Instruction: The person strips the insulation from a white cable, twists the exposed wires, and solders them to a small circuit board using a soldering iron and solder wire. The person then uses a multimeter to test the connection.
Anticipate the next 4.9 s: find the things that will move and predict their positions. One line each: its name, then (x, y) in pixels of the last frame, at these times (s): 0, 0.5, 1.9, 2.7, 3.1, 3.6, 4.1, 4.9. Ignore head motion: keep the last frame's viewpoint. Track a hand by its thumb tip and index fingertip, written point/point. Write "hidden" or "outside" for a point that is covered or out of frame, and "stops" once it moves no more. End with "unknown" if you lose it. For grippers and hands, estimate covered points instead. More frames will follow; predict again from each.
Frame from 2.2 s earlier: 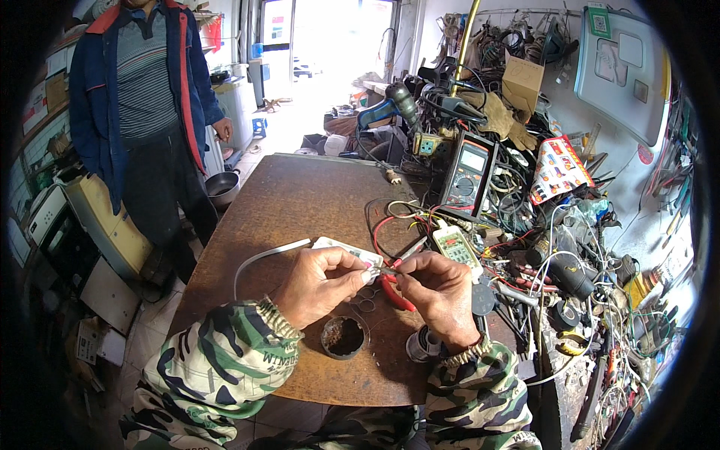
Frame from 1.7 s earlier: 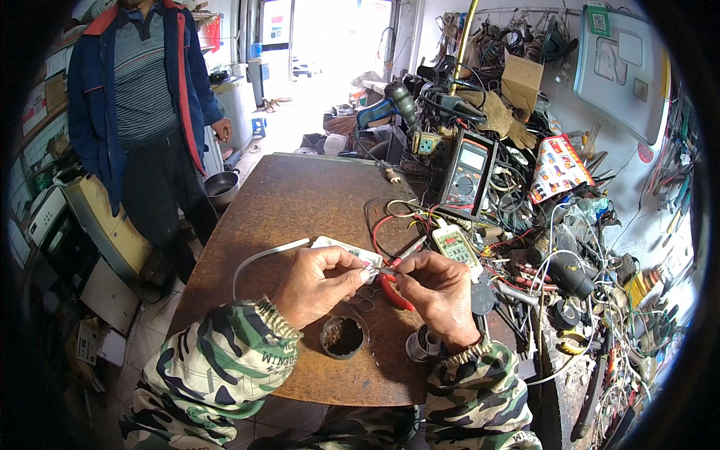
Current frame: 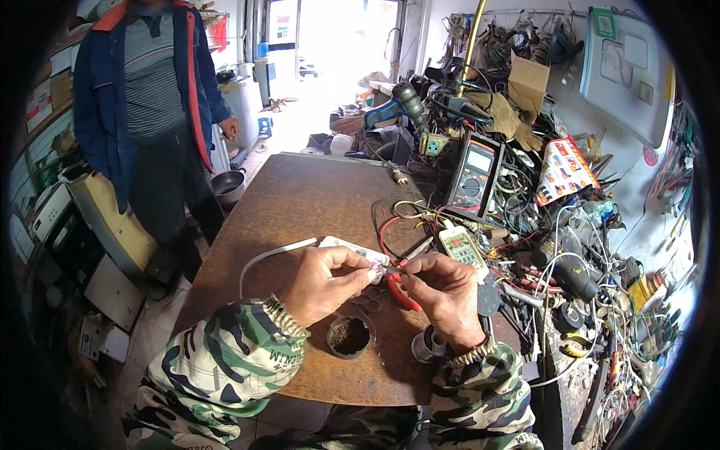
left hand: (373, 273)/(371, 271) (374, 274)/(370, 273) (364, 266)/(367, 266) (365, 271)/(365, 272) (368, 274)/(365, 270) (361, 278)/(356, 271) (364, 279)/(359, 272) (366, 279)/(362, 272)

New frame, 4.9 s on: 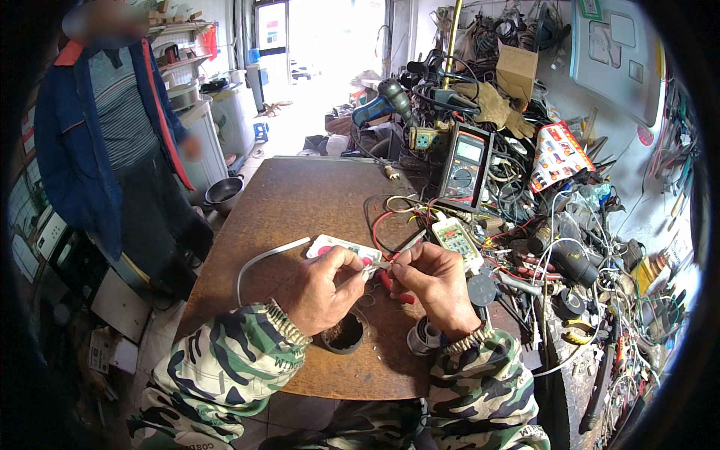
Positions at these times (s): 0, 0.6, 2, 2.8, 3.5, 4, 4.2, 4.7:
small metal blade: (384, 265) (381, 265) (414, 250) (409, 251) (409, 253) (409, 248) (411, 250) (400, 333)
left hand: (358, 274)/(355, 268) (358, 273)/(352, 268) (353, 254)/(355, 255) (339, 252)/(341, 250) (346, 258)/(349, 256) (345, 251)/(350, 253) (350, 254)/(355, 255) (336, 242)/(344, 243)
right hand: (395, 266)/(397, 267) (395, 268)/(395, 268) (427, 249)/(426, 247) (420, 255)/(423, 254) (421, 255)/(419, 254) (422, 252)/(421, 246) (423, 253)/(422, 247) (422, 338)/(419, 333)

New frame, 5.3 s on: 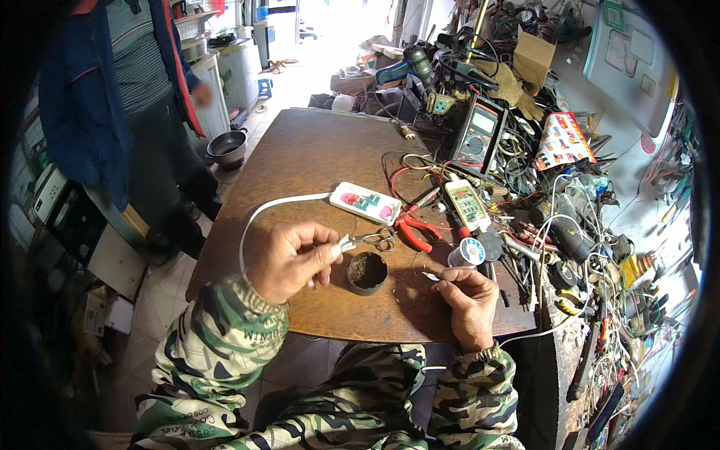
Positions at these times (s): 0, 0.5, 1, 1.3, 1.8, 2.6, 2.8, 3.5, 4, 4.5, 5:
small metal blade: (431, 277) (442, 280) (440, 279) (439, 280) (423, 280) (399, 290) (396, 282) (386, 273) (383, 272) (390, 268) (398, 265)
left hand: (338, 249)/(340, 248) (338, 271)/(340, 270) (333, 270)/(334, 272) (335, 271)/(335, 273) (342, 275)/(341, 273) (333, 274)/(334, 272) stops
right hand: (442, 283)/(444, 279) (449, 282)/(450, 276) (448, 285)/(448, 282) (448, 285)/(450, 281) (431, 283)/(432, 277) (402, 301)/(410, 294) (402, 292)/(408, 287) (391, 287)/(398, 281) (388, 285)/(394, 277) (397, 281)/(403, 274) (402, 278)/(408, 272)

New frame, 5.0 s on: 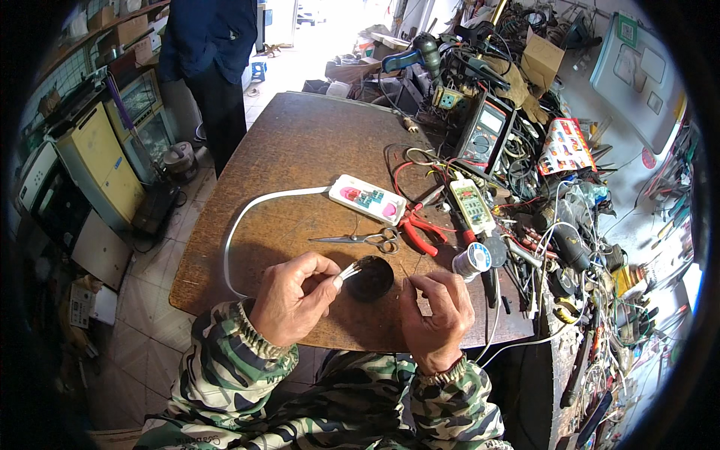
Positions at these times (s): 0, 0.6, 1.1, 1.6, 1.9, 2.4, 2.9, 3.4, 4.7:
white cable: (231, 233) (235, 230) (250, 231) (234, 234) (236, 232) (245, 227) (247, 226) (245, 227) (238, 229)
small metal blade: (405, 271) (499, 329) (450, 312) (402, 292) (382, 276) (364, 275) (361, 276) (363, 278) (371, 272)
right hand: (408, 285)/(417, 279) (497, 338)/(511, 336) (492, 404)/(499, 401) (415, 305)/(418, 306) (392, 287)/(397, 281) (380, 274)/(379, 272) (378, 275)/(377, 274) (379, 275)/(379, 277) (387, 286)/(385, 277)

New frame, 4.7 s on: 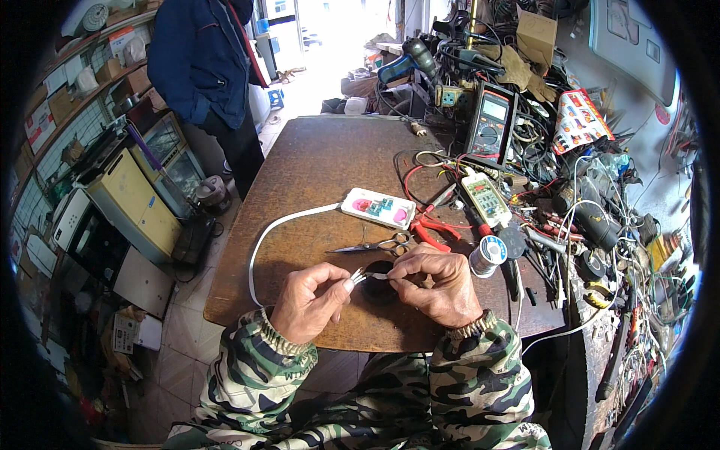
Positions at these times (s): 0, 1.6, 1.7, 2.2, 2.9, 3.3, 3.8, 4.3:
small metal blade: (379, 276) (380, 273) (384, 271) (380, 275) (380, 277) (383, 274) (390, 265) (386, 276)
right hand: (396, 287)/(392, 279) (399, 284)/(395, 277) (400, 284)/(398, 277) (397, 286)/(395, 279) (396, 286)/(394, 281) (399, 286)/(397, 279) (405, 273)/(403, 268) (400, 282)/(399, 277)

